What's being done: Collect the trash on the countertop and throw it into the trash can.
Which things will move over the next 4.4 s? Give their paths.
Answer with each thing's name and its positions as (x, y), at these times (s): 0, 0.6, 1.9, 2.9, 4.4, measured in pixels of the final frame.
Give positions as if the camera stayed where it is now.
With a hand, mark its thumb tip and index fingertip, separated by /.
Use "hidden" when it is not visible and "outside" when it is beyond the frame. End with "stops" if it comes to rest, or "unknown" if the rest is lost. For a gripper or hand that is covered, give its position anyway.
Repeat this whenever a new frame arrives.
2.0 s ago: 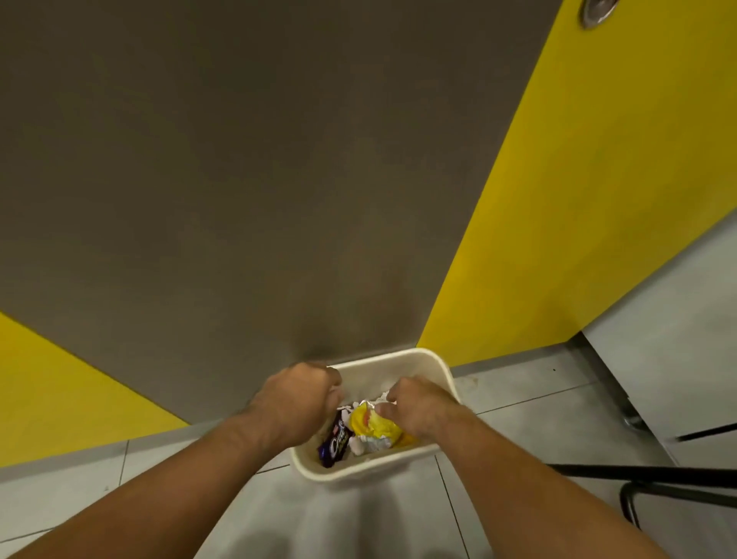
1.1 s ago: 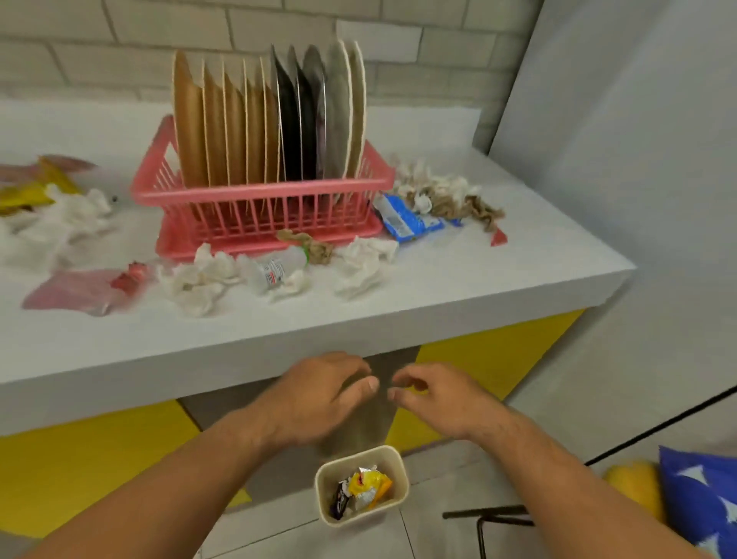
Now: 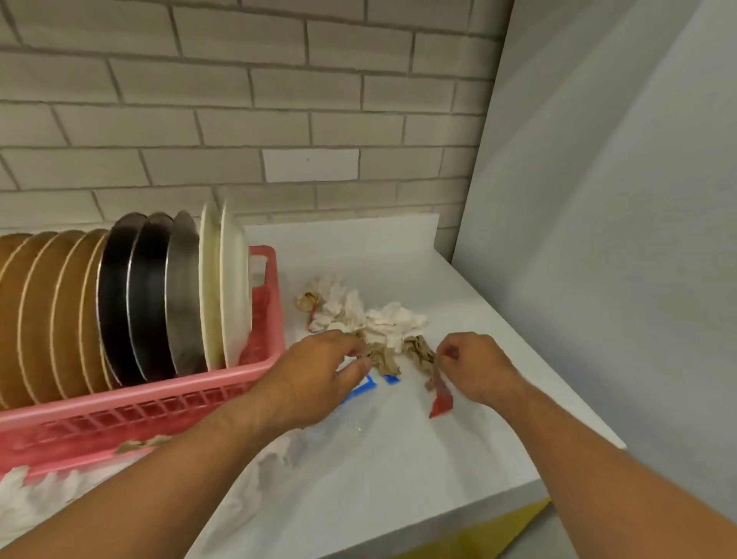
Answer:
small crumpled brown paper: (420, 352) (447, 329) (439, 355) (438, 333) outside
crumpled white tissue: (397, 322) hidden (385, 273) (387, 257) outside
small white tissue piece: hidden hidden (424, 327) (440, 299) outside
left hand: (371, 356)/(371, 354) (420, 305)/(421, 293) (394, 278)/(380, 280) (376, 245)/(392, 248) outside/(137, 556)
right hand: (447, 357)/(439, 362) (453, 333)/(446, 336) (413, 331)/(422, 329) (434, 302)/(433, 304) outside

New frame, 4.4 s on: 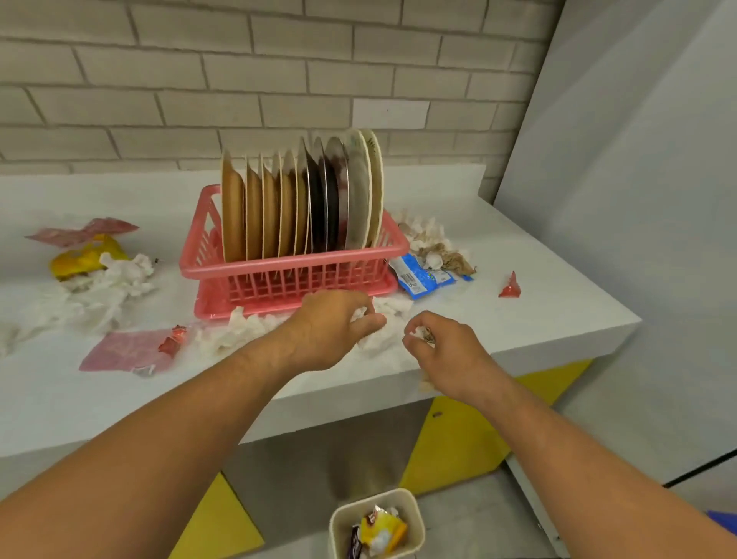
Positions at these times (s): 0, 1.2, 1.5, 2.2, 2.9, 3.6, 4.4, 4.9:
crumpled white tissue: (360, 313) (364, 530) (364, 552) hidden hidden hidden hidden hidden
small white tissue piece: (421, 334) (402, 545) (374, 532) hidden hidden hidden hidden hidden
left hand: (386, 319)/(377, 320) (375, 547)/(372, 532) (358, 522)/(357, 525) (406, 481)/(401, 470) (449, 289)/(442, 278) (461, 216)/(459, 214) (404, 204)/(404, 193) (394, 234)/(392, 214)
right hand: (405, 333)/(405, 338) (408, 549)/(397, 536) (374, 545)/(368, 522) (416, 489)/(416, 479) (474, 297)/(475, 299) (490, 230)/(486, 230) (421, 205)/(415, 202) (426, 223)/(418, 223)

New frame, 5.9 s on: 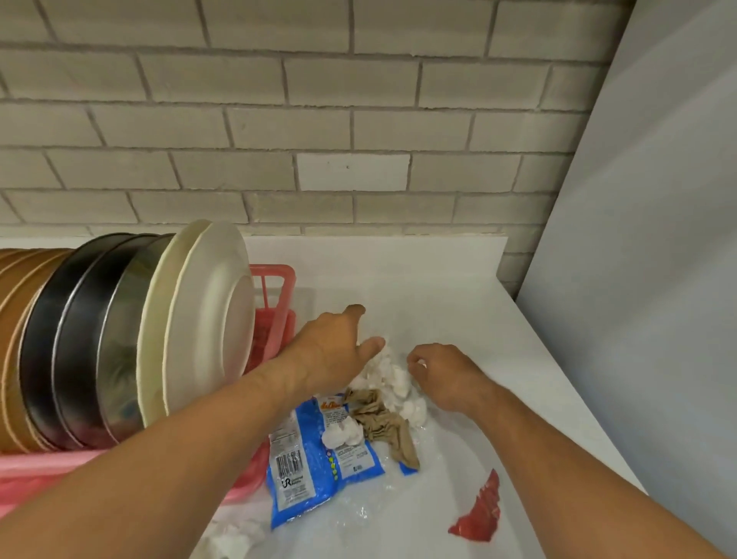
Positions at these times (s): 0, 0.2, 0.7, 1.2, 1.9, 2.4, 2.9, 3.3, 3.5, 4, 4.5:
crumpled white tissue: (413, 410) (413, 410) (414, 412) (424, 390) (165, 507) outside outside outside outside outside hidden
small white tissue piece: (420, 364) (406, 379) (472, 374) (499, 397) outside outside outside outside outside outside outside
left hand: (382, 334)/(363, 302) (360, 332)/(354, 326) (420, 387)/(410, 372) (435, 398)/(430, 391) (122, 539)/(155, 521) outside outside outside outside outside outside
right hand: (411, 365)/(406, 365) (396, 389)/(397, 371) (464, 378)/(470, 388) (496, 402)/(476, 406) (222, 531)/(221, 547) outside outside outside outside outside outside

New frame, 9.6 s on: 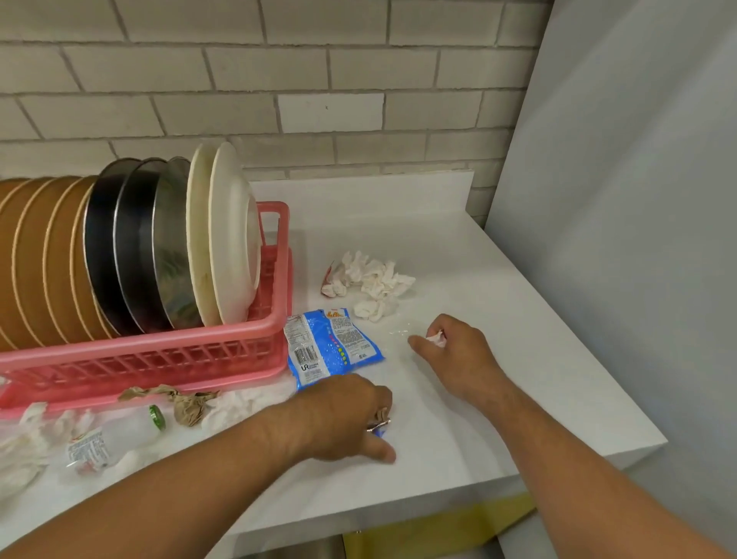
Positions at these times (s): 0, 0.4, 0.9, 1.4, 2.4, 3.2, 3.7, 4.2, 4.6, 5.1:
blue snack packet: (329, 345) (329, 345) (329, 345) (329, 345) (329, 345) (329, 345) (329, 345) (329, 345) (329, 345) (360, 347)
crumpled brown napkin: (381, 415) (368, 417) (222, 513) outside hidden hidden hidden hidden hidden hidden
small white tissue ball: (436, 339) (431, 371) hidden hidden hidden hidden hidden hidden hidden hidden
small red wrapper scrap: (327, 277) (327, 277) (327, 277) (327, 277) (327, 277) (327, 277) (327, 277) (327, 277) (327, 277) (364, 288)
left hand: (396, 450)/(375, 419) (366, 418)/(375, 409) (272, 492)/(232, 524) outside outside outside outside (213, 473)/(222, 477) (337, 365)/(341, 348) (360, 358)/(350, 316)
right hand: (414, 334)/(429, 343) (407, 364)/(409, 377) (334, 436)/(343, 497) outside outside outside outside (323, 447)/(332, 435) (387, 352)/(387, 336) (420, 357)/(398, 329)

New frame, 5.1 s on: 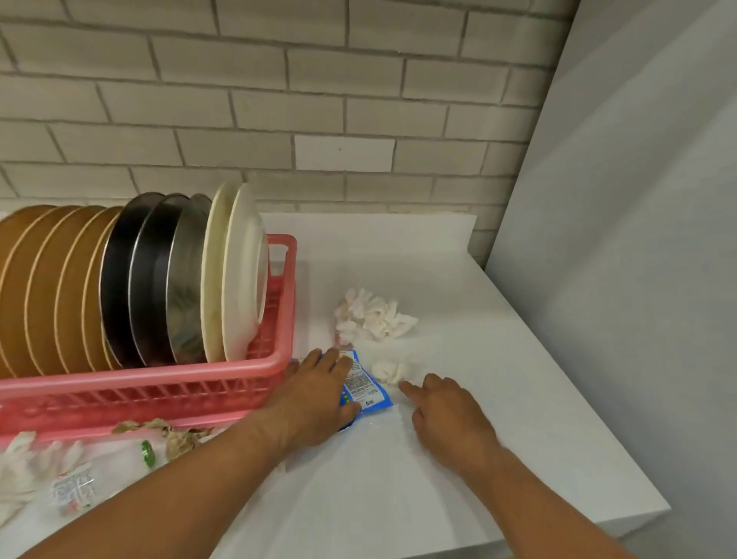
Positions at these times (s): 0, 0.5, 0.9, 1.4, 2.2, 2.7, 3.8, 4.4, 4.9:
blue snack packet: (359, 388) (356, 377) (358, 380) (376, 371) (463, 355) (458, 361) outside outside outside
clear plastic wrapper with tissue: (391, 372) (440, 387) (461, 379) (479, 363) (534, 398) (509, 401) outside outside outside
small red wrapper scrap: (365, 332) (408, 343) (420, 360) (436, 384) (506, 437) (500, 449) hidden hidden hidden
left hand: (359, 400)/(351, 355) (339, 395)/(356, 371) (330, 379)/(355, 367) (387, 381)/(368, 367) (469, 354)/(480, 324) (454, 357)/(452, 357) outside outside outside
right hand: (420, 402)/(398, 371) (430, 406)/(449, 406) (476, 380)/(462, 382) (450, 341)/(470, 328) (492, 391)/(519, 384) (499, 397)/(500, 396) outside outside outside

